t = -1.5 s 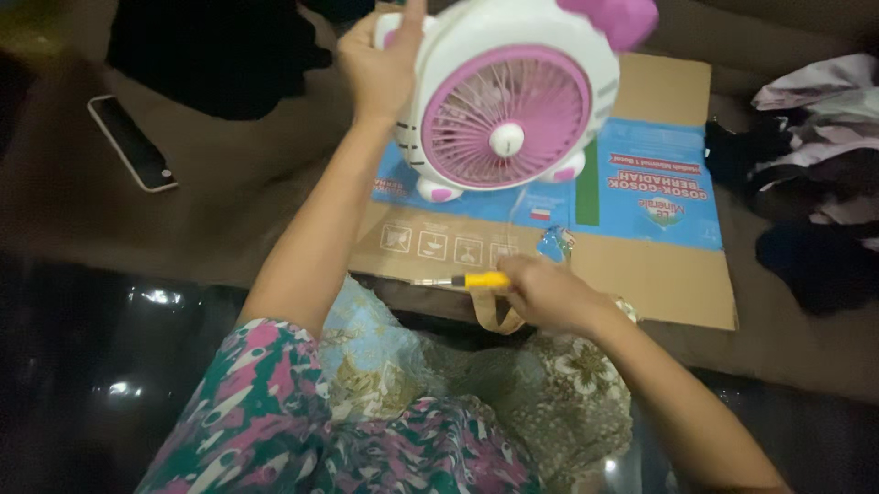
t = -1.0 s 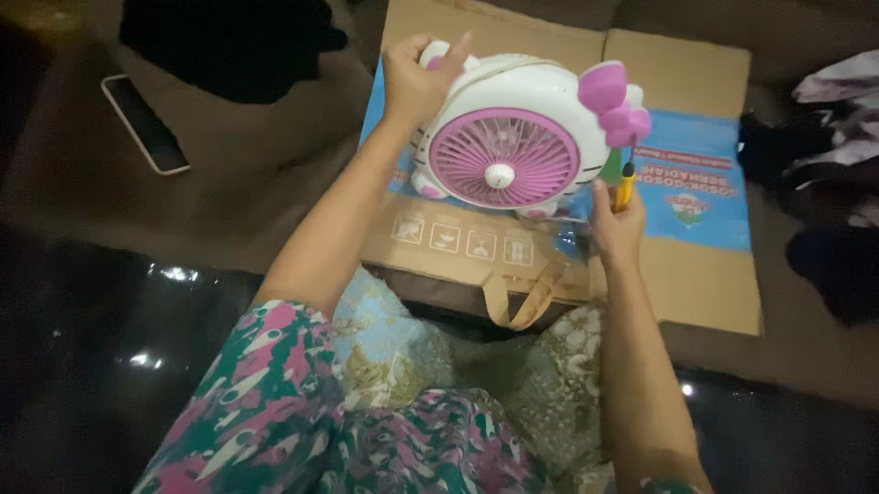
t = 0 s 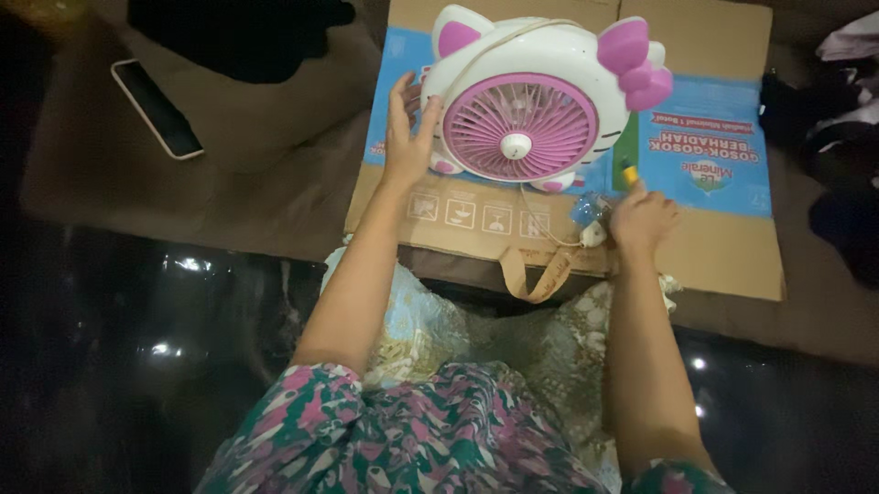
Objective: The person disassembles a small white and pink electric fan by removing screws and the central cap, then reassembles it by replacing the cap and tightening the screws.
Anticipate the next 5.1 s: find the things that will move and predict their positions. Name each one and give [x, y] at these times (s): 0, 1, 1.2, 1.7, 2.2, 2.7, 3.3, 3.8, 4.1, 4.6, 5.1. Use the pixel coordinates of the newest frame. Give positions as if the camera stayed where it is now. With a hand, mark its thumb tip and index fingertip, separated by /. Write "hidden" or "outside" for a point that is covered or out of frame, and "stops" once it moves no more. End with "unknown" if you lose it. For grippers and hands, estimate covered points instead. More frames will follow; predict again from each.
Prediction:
yellow-handled screwdriver: [629, 174] [600, 182] [589, 184] stops
round white fan cap: [515, 145] [515, 145] [515, 145] [518, 118] [511, 125] stops
left hand: [438, 101]/[413, 71] [435, 92]/[430, 91] [438, 91]/[428, 88] [438, 91]/[431, 85] [443, 94]/[431, 86] [440, 95]/[430, 87] [438, 94]/[431, 85] [440, 97]/[431, 90] [438, 100]/[431, 93] [441, 101]/[428, 89] [442, 100]/[436, 93]
right hand: [642, 181]/[646, 192] [572, 125]/[607, 82] [524, 209]/[546, 201] [507, 129]/[546, 130] [514, 144]/[529, 122] [517, 135]/[552, 111] [518, 259]/[527, 266] [581, 165]/[601, 95] [580, 167]/[596, 100] [527, 288]/[522, 279] [566, 186]/[589, 121]

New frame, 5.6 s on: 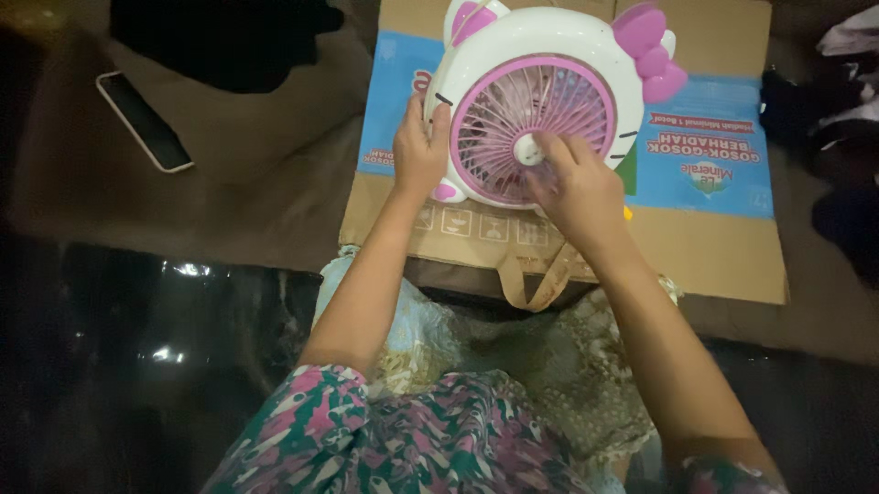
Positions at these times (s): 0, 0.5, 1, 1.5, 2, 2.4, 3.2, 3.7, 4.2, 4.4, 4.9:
right hand: [531, 176]/[544, 137] [515, 155]/[551, 151] [525, 154]/[552, 144] [514, 189]/[553, 134] [517, 186]/[542, 157] [519, 163]/[556, 147] [516, 171]/[539, 133] [512, 161]/[536, 129] [516, 158]/[538, 133] [527, 154]/[551, 163] [523, 145]/[547, 157]

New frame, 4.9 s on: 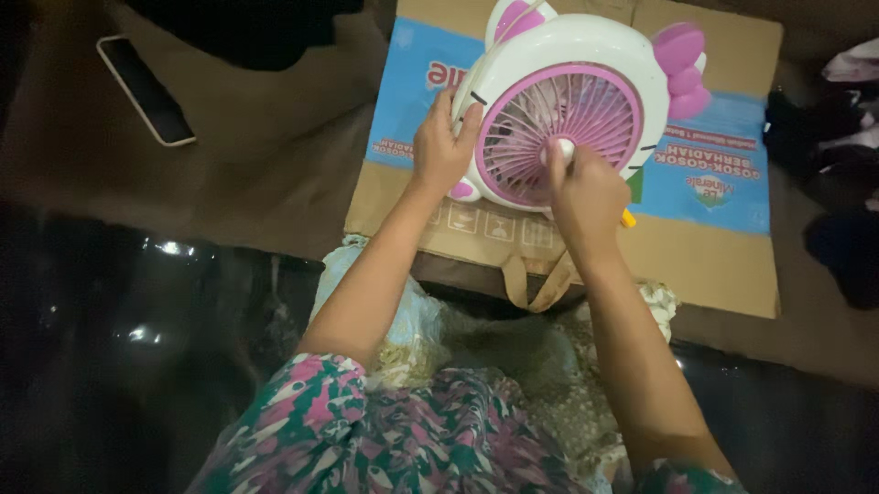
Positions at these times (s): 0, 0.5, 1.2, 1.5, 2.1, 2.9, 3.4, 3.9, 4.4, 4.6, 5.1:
right hand: [548, 148]/[570, 163] [546, 160]/[561, 177] [538, 158]/[575, 160] [538, 156]/[568, 156] [540, 158]/[576, 143] [565, 141]/[570, 165] [554, 147]/[569, 160] [555, 146]/[566, 164] [545, 151]/[573, 169] [560, 140]/[570, 165] [541, 170]/[558, 142]

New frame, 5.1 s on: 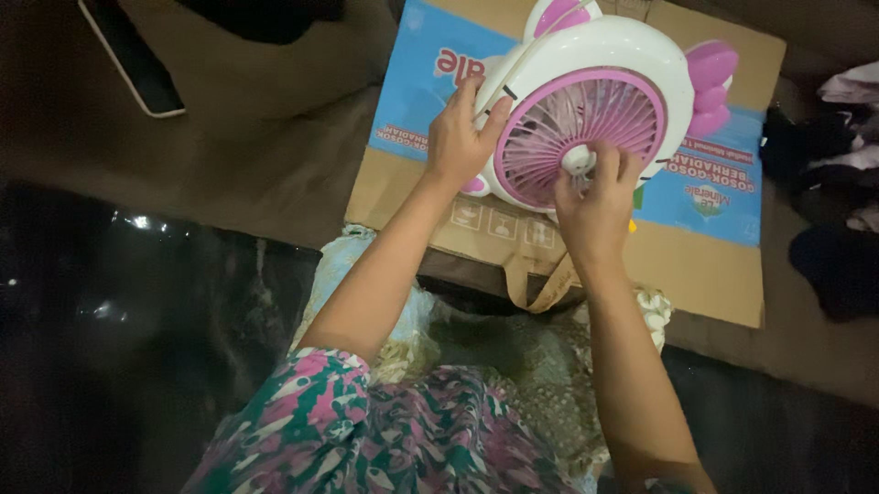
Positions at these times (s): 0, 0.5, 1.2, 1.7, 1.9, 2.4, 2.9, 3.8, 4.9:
left hand: [507, 102]/[487, 83] [510, 102]/[492, 85] [536, 135]/[492, 86] stops
right hand: [566, 170]/[590, 143] [563, 169]/[586, 144] [578, 170]/[604, 144] [596, 141]/[590, 172] [592, 145]/[614, 138] [597, 144]/[589, 158] [582, 146]/[597, 170] [577, 159]/[602, 168] [569, 172]/[579, 163]

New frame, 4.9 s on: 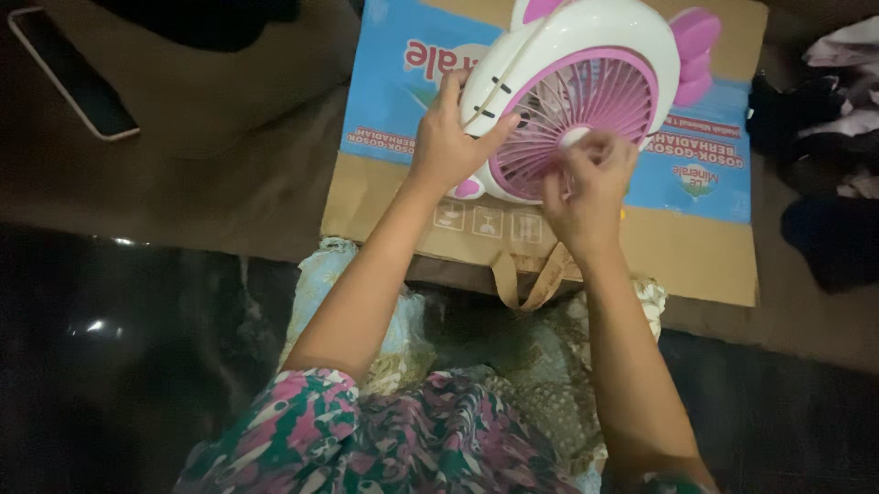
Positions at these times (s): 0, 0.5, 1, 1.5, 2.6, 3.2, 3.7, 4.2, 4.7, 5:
white and pink electric fan: [571, 103] [569, 98] [572, 103] [571, 117] [557, 112] [545, 95] [520, 72] [519, 78] [529, 79] [528, 79]
round white fan cap: [577, 141] [512, 219] [512, 219] [512, 219] [554, 215] [556, 208] stops
left hand: [515, 120]/[476, 77] [513, 116]/[474, 77] [504, 104]/[466, 72] [498, 106]/[467, 73] [491, 95]/[457, 72] [476, 89]/[442, 77] [460, 84]/[421, 92] [468, 84]/[392, 64] [547, 138]/[534, 79] [553, 141]/[533, 78]
right hand: [559, 162]/[568, 152] [573, 148]/[588, 145] [584, 186]/[587, 188] [612, 182]/[609, 186] [591, 200]/[537, 207] [590, 189]/[545, 193] stops

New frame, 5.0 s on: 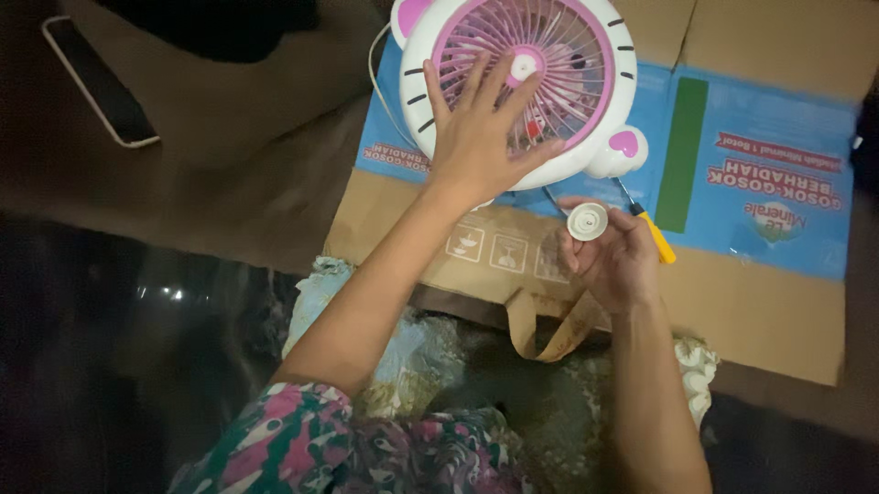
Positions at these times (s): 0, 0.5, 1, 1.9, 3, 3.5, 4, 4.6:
yellow-handled screwdriver: [650, 228] [650, 228] [650, 228] [650, 228] [650, 228] [650, 228] [644, 208] [643, 231]
round white fan cap: [588, 221] [598, 204] [592, 205] [591, 200] [597, 197] [587, 204] [563, 198] [575, 205]
left hand: [562, 145]/[537, 72] [586, 223]/[600, 196] [579, 214]/[584, 198] [580, 213]/[579, 199] [584, 214]/[587, 183] [595, 217]/[585, 176] [573, 201]/[575, 177] [573, 199]/[597, 198]
right hand: [615, 205]/[563, 201] [624, 208]/[587, 186] [608, 214]/[589, 184] [603, 211]/[591, 188] [609, 212]/[610, 205] [616, 207]/[598, 215] [643, 219]/[652, 211] [641, 270]/[654, 249]

